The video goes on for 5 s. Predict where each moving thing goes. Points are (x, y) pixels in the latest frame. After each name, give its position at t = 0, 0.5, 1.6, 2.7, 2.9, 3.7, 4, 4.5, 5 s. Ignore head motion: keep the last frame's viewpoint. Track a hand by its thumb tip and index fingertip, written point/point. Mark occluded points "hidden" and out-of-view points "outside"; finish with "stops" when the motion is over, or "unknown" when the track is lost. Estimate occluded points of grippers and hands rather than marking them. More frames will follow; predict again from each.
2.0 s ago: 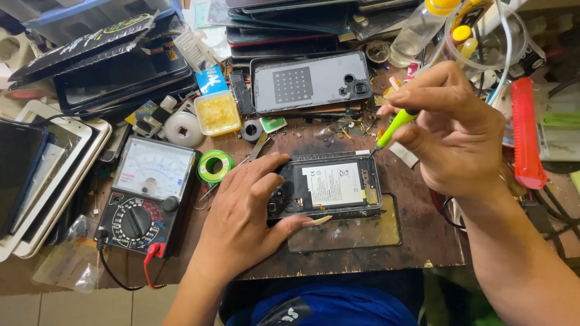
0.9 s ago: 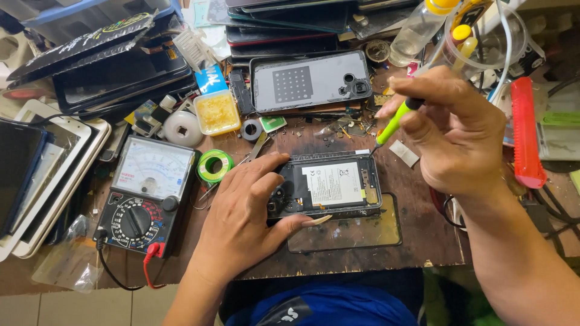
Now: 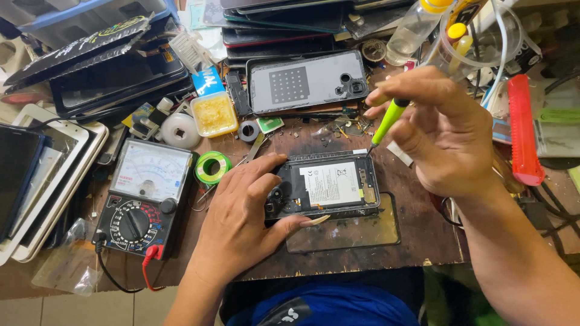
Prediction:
right hand: (394, 127)/(392, 93) (390, 129)/(391, 101) (391, 117)/(403, 77) (382, 119)/(397, 80) (376, 130)/(396, 92) (371, 141)/(393, 111) (377, 161)/(389, 121) (391, 114)/(380, 99) (380, 137)/(374, 104)

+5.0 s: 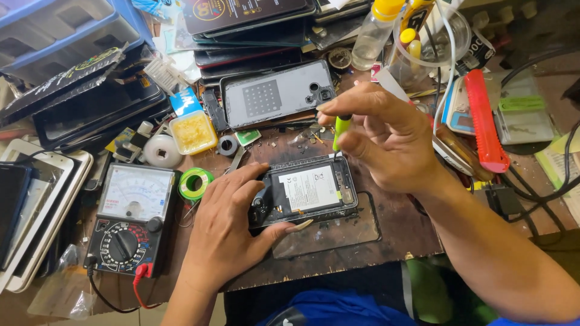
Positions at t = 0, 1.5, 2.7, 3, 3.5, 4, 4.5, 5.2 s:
green precision screwdriver: (341, 132) (344, 129) (365, 125) (366, 125) (369, 124) (366, 129) (362, 130) (348, 132)
left hand: (293, 226)/(261, 184) (284, 227)/(223, 183) (294, 237)/(253, 173) (281, 237)/(236, 167) (290, 226)/(258, 147) (278, 221)/(243, 163) (282, 230)/(251, 168) (273, 226)/(237, 174)
right hand: (341, 141)/(331, 111) (348, 144)/(352, 114) (371, 118)/(369, 96) (372, 116)/(373, 95) (375, 114)/(378, 92) (370, 143)/(374, 110) (368, 138)/(371, 106) (349, 143)/(350, 110)

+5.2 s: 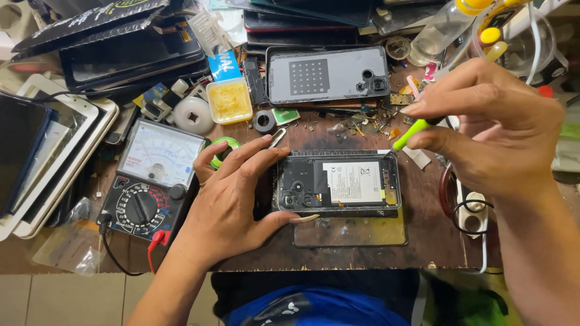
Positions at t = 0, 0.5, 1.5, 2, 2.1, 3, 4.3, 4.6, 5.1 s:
green precision screwdriver: (412, 132) (411, 135) (419, 128) (420, 129) (419, 128) (419, 124) (437, 106) (452, 92) (412, 80)
left hand: (303, 216)/(277, 155) (303, 218)/(276, 154) (308, 221)/(280, 154) (307, 221)/(281, 152) (308, 220)/(280, 153) (309, 221)/(281, 152) (309, 224)/(277, 159) (307, 201)/(285, 165) (344, 92)/(332, 83)
right hand: (410, 144)/(420, 109) (424, 133)/(419, 113) (442, 113)/(433, 91) (424, 137)/(426, 106) (433, 122)/(434, 96) (416, 143)/(426, 93) (424, 105)/(459, 55) (441, 87)/(495, 49) (419, 75)/(476, 71)

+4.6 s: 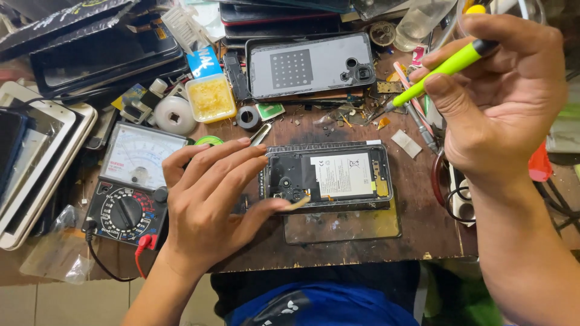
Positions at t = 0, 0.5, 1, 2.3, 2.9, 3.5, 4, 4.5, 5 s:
green precision screwdriver: (435, 77) (392, 67) (414, 56) (422, 102) (425, 100) (395, 136) (393, 143) (387, 151) (397, 142)
left hand: (290, 199)/(266, 163) (326, 83)/(311, 74) (317, 56)/(308, 69) (320, 196)/(302, 162) (319, 191)/(303, 163) (320, 207)/(301, 162) (319, 206)/(298, 163) (318, 211)/(300, 164) (321, 210)/(302, 161)
right hand: (423, 72)/(477, 29) (399, 61)/(457, 53) (415, 46)/(484, 38) (408, 88)/(454, 57) (413, 85)/(459, 56) (392, 148)/(406, 135) (391, 150)/(402, 140) (396, 153)/(402, 143) (394, 149)/(406, 137)

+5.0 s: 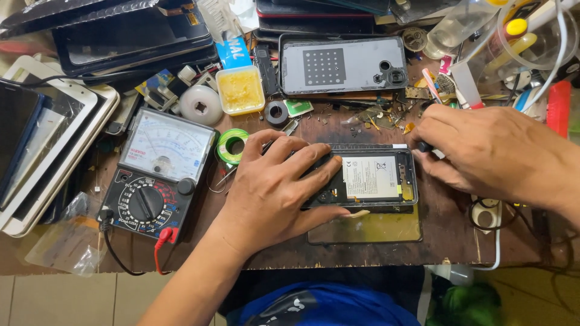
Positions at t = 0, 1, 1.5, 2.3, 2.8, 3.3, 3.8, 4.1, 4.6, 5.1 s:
green precision screwdriver: (423, 147) (423, 148) (500, 124) (408, 153) (412, 155) (358, 51) (346, 53) (357, 46) (421, 86) (520, 147)
right hand: (420, 154)/(433, 142) (429, 157)/(425, 145) (459, 123)/(449, 117) (421, 154)/(426, 148) (426, 152)/(427, 148) (357, 69)/(358, 44) (353, 61)/(346, 47) (357, 51)/(354, 42) (526, 98)/(530, 74) (550, 146)/(503, 121)

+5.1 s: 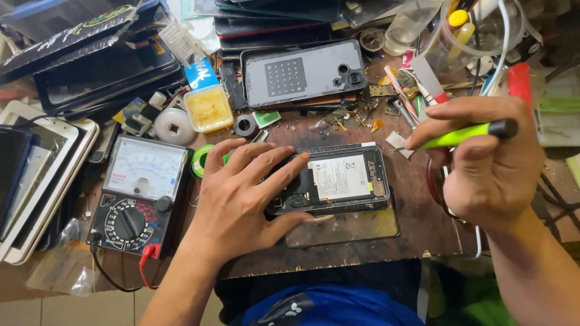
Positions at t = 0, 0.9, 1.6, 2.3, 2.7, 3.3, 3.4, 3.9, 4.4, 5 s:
green precision screwdriver: (458, 137) (418, 133) (397, 147) (388, 149) (386, 145) (388, 153) (391, 149) (400, 131) (391, 148) (395, 143)
left hand: (319, 213)/(306, 158) (320, 210)/(302, 160) (318, 211)/(300, 162) (316, 214)/(289, 171) (313, 215)/(290, 168) (307, 217)/(270, 159) (308, 217)/(271, 157) (307, 222)/(266, 152) (304, 219)/(260, 157) (303, 217)/(264, 157)
right hand: (477, 134)/(445, 112) (393, 143)/(433, 101) (389, 159)/(396, 131) (406, 185)/(396, 140) (405, 167)/(385, 128) (398, 174)/(403, 149) (407, 154)/(402, 138) (415, 119)/(399, 111) (412, 156)/(405, 139) (405, 132)/(391, 123)

